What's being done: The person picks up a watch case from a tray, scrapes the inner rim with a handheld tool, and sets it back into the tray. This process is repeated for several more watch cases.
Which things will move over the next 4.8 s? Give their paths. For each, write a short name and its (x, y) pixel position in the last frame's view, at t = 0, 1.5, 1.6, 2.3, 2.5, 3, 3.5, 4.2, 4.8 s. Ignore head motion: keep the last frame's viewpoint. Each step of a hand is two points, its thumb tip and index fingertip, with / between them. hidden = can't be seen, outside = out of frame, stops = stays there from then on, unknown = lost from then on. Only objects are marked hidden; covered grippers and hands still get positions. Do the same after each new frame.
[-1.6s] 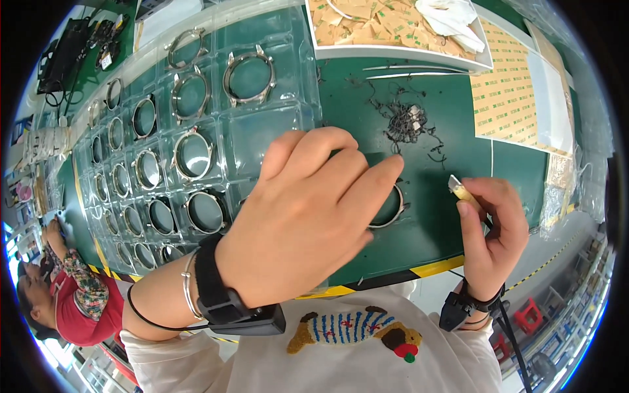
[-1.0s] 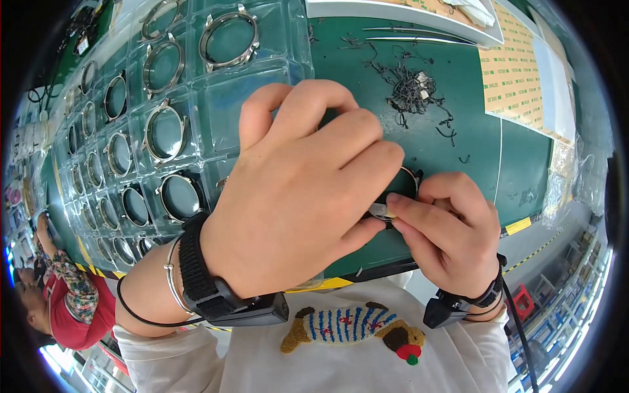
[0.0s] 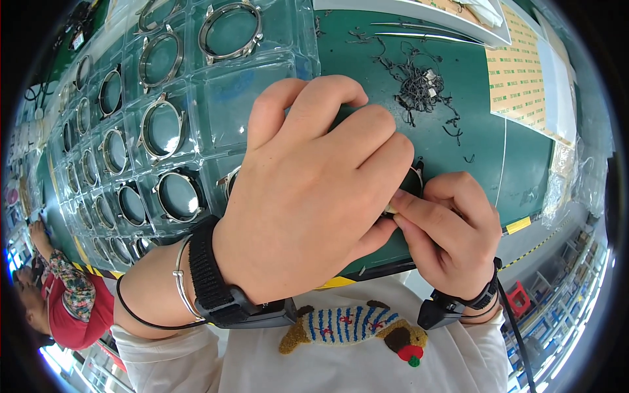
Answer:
small scraper blade with yellowish handle: (391, 208) hidden hidden (384, 202) (381, 195) (387, 190) (391, 188) (396, 185) (429, 163)
black watch case with silver rim: (397, 191) (409, 188) (408, 189) (393, 188) (392, 188) (393, 187) (394, 187) (392, 188) (217, 116)
left hand: (359, 218)/(389, 162) (355, 194)/(392, 136) (369, 195)/(408, 140) (361, 207)/(392, 156) (361, 209)/(390, 155) (362, 211)/(390, 155) (362, 210)/(389, 155) (362, 206)/(383, 153) (227, 140)/(188, 88)
right hand: (408, 213)/(396, 195) (384, 201)/(383, 194) (399, 206)/(394, 197) (401, 203)/(393, 187) stops

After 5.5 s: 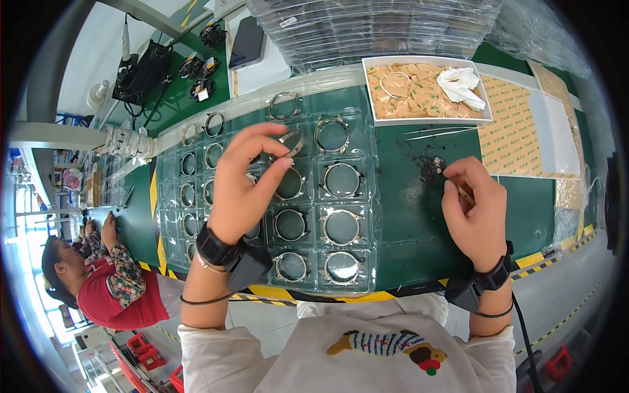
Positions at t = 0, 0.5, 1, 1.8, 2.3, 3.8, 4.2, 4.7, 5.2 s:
small scraper blade with yellowish handle: (463, 193) (484, 216) (444, 239) (419, 239) hidden (425, 232) (441, 245) (433, 238) (435, 246)
silver watch case: (288, 145) (406, 216) (411, 221) stops
left hand: (294, 169)/(290, 157) (389, 242)/(417, 208) (391, 245)/(413, 196) (395, 247)/(417, 204) (397, 245)/(418, 204) (396, 239)/(416, 203) (401, 242)/(416, 206) (397, 242)/(415, 204) (395, 239)/(417, 201)
right hand: (447, 183)/(449, 178) (471, 211)/(471, 199) (442, 236)/(440, 222) (426, 243)/(423, 231) (426, 243)/(422, 231) (412, 238)/(413, 228) (423, 249)/(423, 240) (415, 238)/(416, 228) (420, 244)/(417, 233)

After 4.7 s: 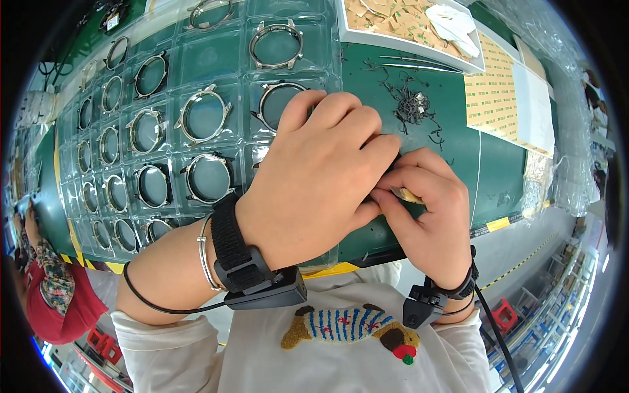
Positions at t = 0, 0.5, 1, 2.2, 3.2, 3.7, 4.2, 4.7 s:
small scraper blade with yellowish handle: (406, 195) (410, 206) (426, 214) (444, 205) (453, 116) (470, 157) (405, 146) (462, 96)
right hand: (382, 193)/(385, 180) (389, 201)/(388, 187) (402, 204)/(395, 195) (420, 200)/(412, 190) (429, 102)/(434, 103) (452, 141)/(449, 124) (415, 131)/(411, 118) (435, 91)/(450, 97)

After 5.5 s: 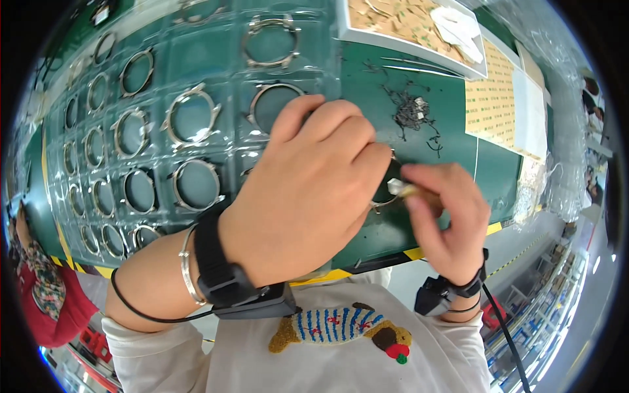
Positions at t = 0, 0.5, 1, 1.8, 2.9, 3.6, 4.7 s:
small scraper blade with yellowish handle: (409, 191) hidden hidden (415, 198) (478, 240) (424, 138) (380, 199)
right hand: (408, 197)/(405, 176) (385, 210)/(386, 195) (384, 195)/(385, 186) (391, 202)/(392, 186) (439, 229)/(446, 222) (422, 125)/(416, 115) (392, 204)/(385, 187)

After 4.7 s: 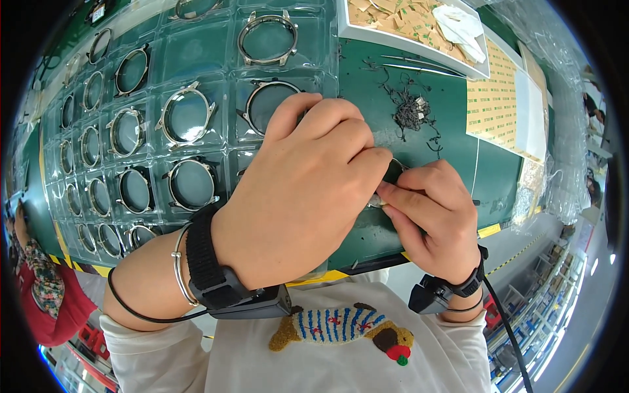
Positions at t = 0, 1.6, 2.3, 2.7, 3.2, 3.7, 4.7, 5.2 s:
small scraper blade with yellowish handle: (377, 200) hidden (395, 206) (403, 204) (448, 223) (442, 121) (376, 204) (378, 208)
right hand: (390, 206)/(383, 189) (379, 196)/(375, 178) (384, 204)/(382, 190) (388, 211)/(385, 197) (418, 221)/(421, 212) (446, 114)/(444, 99) (389, 211)/(383, 193) (387, 215)/(388, 206)

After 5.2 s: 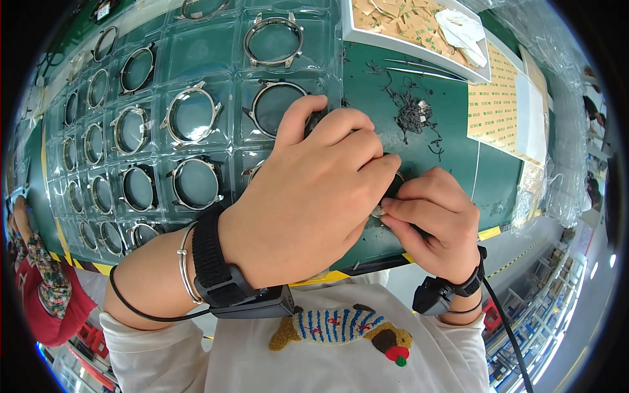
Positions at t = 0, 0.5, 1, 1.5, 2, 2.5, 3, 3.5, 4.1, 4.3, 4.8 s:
small scraper blade with yellowish handle: (379, 210) (377, 212) hidden hidden hidden (409, 211) (410, 199) (464, 213) (443, 138) (411, 149) (470, 142)
silver watch case: (385, 196) (387, 194) (388, 195) (387, 193) (387, 195) (389, 191) (387, 191) (386, 192) (378, 190) (376, 187) (381, 187)
left hand: (350, 210)/(386, 166) (356, 204)/(387, 166) (356, 204)/(386, 167) (355, 204)/(387, 165) (354, 206)/(385, 167) (356, 207)/(386, 164) (359, 210)/(380, 169) (358, 216)/(380, 169) (360, 217)/(377, 163) (363, 221)/(371, 157) (371, 214)/(378, 155)
right hand: (389, 217)/(389, 208) (386, 213)/(387, 204) (386, 213)/(388, 206) (386, 210)/(386, 204) (385, 212)/(386, 204) (378, 216)/(384, 201) (384, 209)/(385, 196) (430, 231)/(432, 225) (438, 128)/(436, 116) (425, 143)/(415, 123) (461, 132)/(459, 123)

